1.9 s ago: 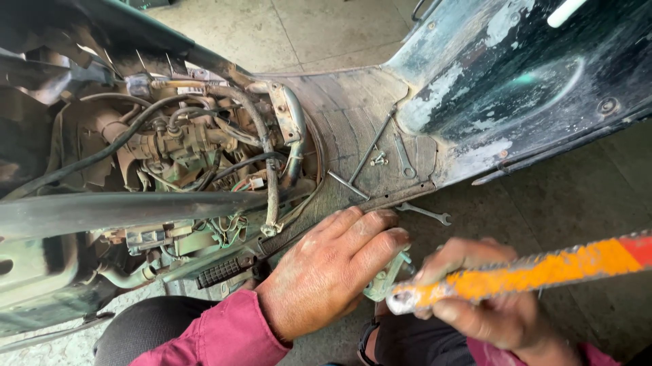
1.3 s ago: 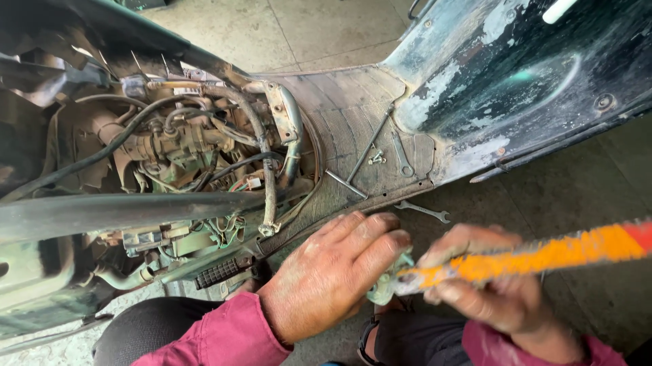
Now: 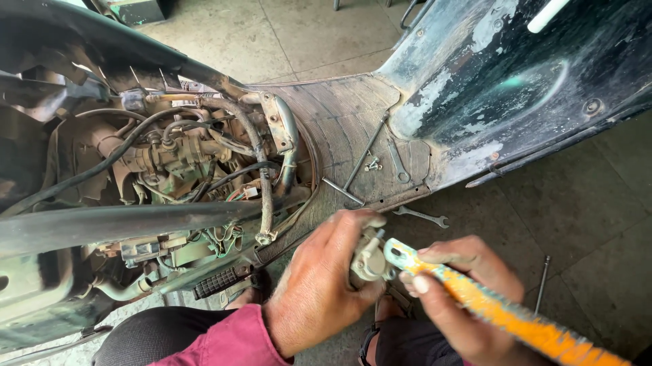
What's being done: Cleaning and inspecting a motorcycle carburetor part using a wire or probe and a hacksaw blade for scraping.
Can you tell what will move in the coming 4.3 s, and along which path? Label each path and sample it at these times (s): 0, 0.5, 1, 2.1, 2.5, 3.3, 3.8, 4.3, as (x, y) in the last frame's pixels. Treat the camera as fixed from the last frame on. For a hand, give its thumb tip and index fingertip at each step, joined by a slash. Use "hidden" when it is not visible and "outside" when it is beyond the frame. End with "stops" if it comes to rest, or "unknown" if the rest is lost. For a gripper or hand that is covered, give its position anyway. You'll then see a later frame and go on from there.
small grey metal carburetor part: (371, 257) (346, 229) (341, 229) (353, 246) (349, 236) (371, 262) (352, 240) (353, 231)
orange and red hacksaw blade: (514, 320) (411, 312) (411, 309) (415, 296) (409, 305) (515, 272) (454, 303) (435, 302)
left hand: (378, 283)/(376, 216) (357, 246)/(342, 199) (352, 246)/(335, 197) (378, 273)/(356, 215) (374, 264)/(350, 215) (373, 290)/(387, 229) (368, 263)/(355, 205) (374, 260)/(367, 211)
right hand: (425, 279)/(428, 256) (391, 289)/(391, 253) (389, 284)/(386, 262) (411, 295)/(409, 268) (399, 286)/(396, 259) (446, 271)/(433, 245) (416, 282)/(411, 260) (405, 278)/(404, 260)

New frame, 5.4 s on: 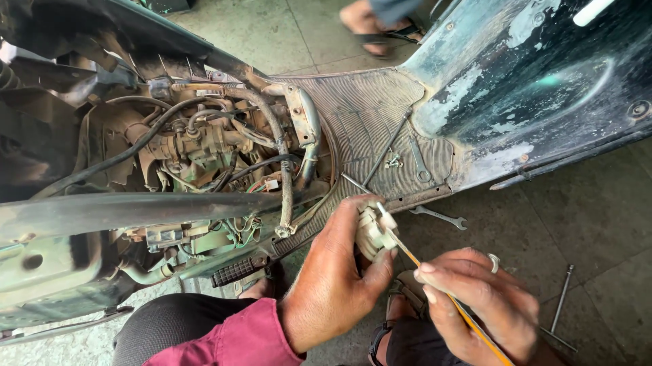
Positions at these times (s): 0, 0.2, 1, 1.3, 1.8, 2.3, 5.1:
small grey metal carburetor part: (373, 232) (366, 225) (374, 230) (375, 232) (391, 252) (398, 257) (399, 249)
orange and red hacksaw blade: (458, 308) (457, 311) (493, 317) (477, 314) (554, 306) (562, 315) (457, 243)
left hand: (390, 254)/(378, 202) (387, 250)/(372, 203) (386, 255)/(377, 198) (386, 259)/(380, 200) (391, 274)/(400, 217) (397, 282)/(410, 228) (375, 210)/(389, 209)
right hand: (432, 284)/(433, 268) (431, 286)/(433, 270) (445, 281)/(440, 256) (423, 281)/(428, 251) (454, 259)/(447, 240) (451, 261)/(436, 243) (461, 263)/(454, 248)

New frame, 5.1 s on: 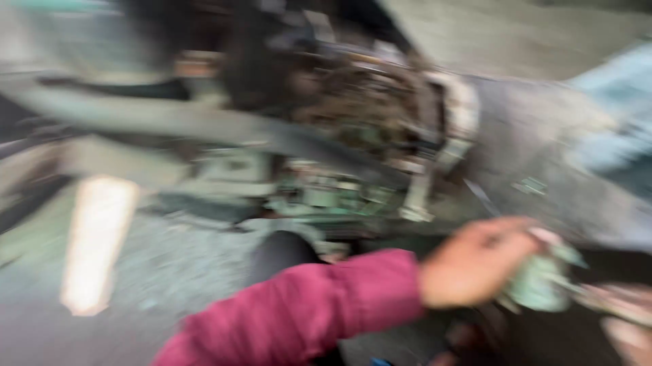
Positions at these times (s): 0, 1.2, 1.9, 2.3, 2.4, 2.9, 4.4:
small grey metal carburetor part: (540, 280) (530, 291) (529, 299) (530, 281) (527, 277) (525, 276) (547, 259)
orange and red hacksaw blade: (611, 300) outside outside outside outside outside outside
left hand: (526, 229)/(538, 233) (536, 220)/(567, 284) (533, 216)/(579, 301) (526, 210)/(577, 267) (523, 209)/(570, 263) (513, 202)/(559, 262) (531, 212)/(540, 236)
right hand: (607, 323)/(605, 303) (601, 339)/(621, 329) (646, 352)/(642, 339) (631, 335)/(640, 322) (628, 336)/(638, 324) (627, 326)/(631, 315) (621, 296)/(636, 283)

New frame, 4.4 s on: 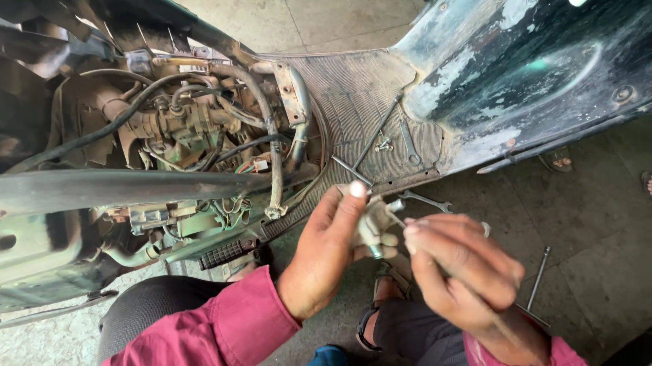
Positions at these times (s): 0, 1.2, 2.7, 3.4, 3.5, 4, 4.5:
small grey metal carburetor part: (375, 224) (377, 243) (369, 229) (375, 227) (377, 226) (382, 236) (382, 237)
orange and red hacksaw blade: (479, 300) (551, 300) (482, 312) (461, 319) (540, 313) (533, 251) (548, 277)
left hand: (348, 188)/(370, 204) (383, 288)/(389, 213) (377, 252)/(372, 201) (379, 254)/(370, 192) (379, 253)/(373, 197) (386, 259)/(381, 208) (384, 263)/(387, 209)
right hand: (418, 241)/(417, 228) (461, 254)/(458, 233) (415, 278)/(423, 250) (404, 299)/(409, 262) (435, 284)/(416, 259) (473, 246)/(423, 254) (459, 255)/(438, 255)

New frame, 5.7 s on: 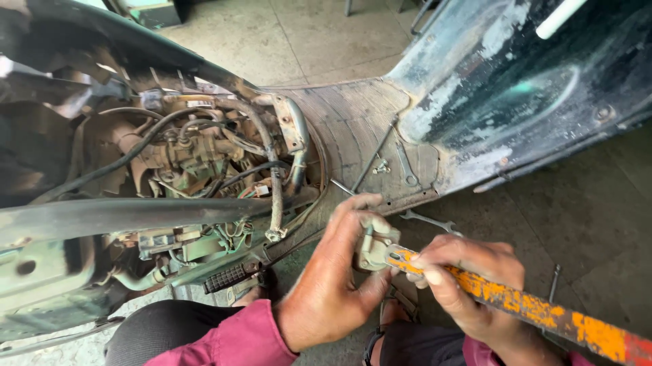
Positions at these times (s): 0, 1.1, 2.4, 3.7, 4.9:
small grey metal carburetor part: (376, 247) (380, 247) (375, 250) (378, 258) (383, 263)
orange and red hacksaw blade: (535, 310) (571, 316) (570, 306) (513, 328) (520, 315)
left hand: (388, 274)/(386, 229) (386, 276)/(386, 214) (379, 273)/(378, 214) (384, 283)/(385, 212) (378, 290)/(396, 218)
right hand: (423, 265)/(420, 260) (425, 266)/(419, 267) (413, 252)/(409, 260) (413, 269)/(404, 254) (428, 251)/(426, 234)

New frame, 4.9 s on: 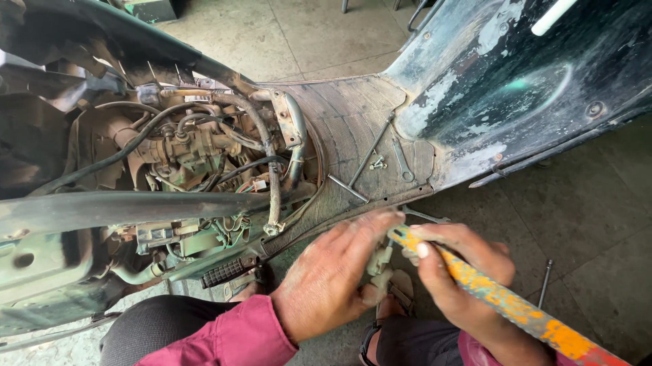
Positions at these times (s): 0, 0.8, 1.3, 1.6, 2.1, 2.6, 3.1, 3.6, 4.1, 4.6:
small grey metal carburetor part: (380, 259) (378, 264) (384, 270) (382, 278) (378, 268) (380, 265) (399, 299) (407, 293) (361, 231) (361, 231)
orange and red hacksaw blade: (514, 308) (526, 314) (553, 291) (518, 315) (531, 315) (447, 172) (547, 186) (529, 209) (513, 250) (518, 254)
left hand: (375, 286)/(393, 214) (387, 296)/(397, 191) (377, 301)/(411, 213) (375, 303)/(413, 217) (381, 295)/(396, 202) (370, 293)/(403, 216) (393, 313)/(419, 258) (400, 292)/(400, 289) (379, 267)/(365, 192) (363, 255)/(364, 183)
right hand: (424, 246)/(422, 230) (414, 277)/(400, 255) (465, 276)/(448, 261) (434, 284)/(428, 266) (415, 276)/(406, 255) (419, 254)/(413, 236) (441, 219)/(440, 204) (439, 216)/(434, 201) (476, 249)/(458, 215) (498, 262)/(464, 223)

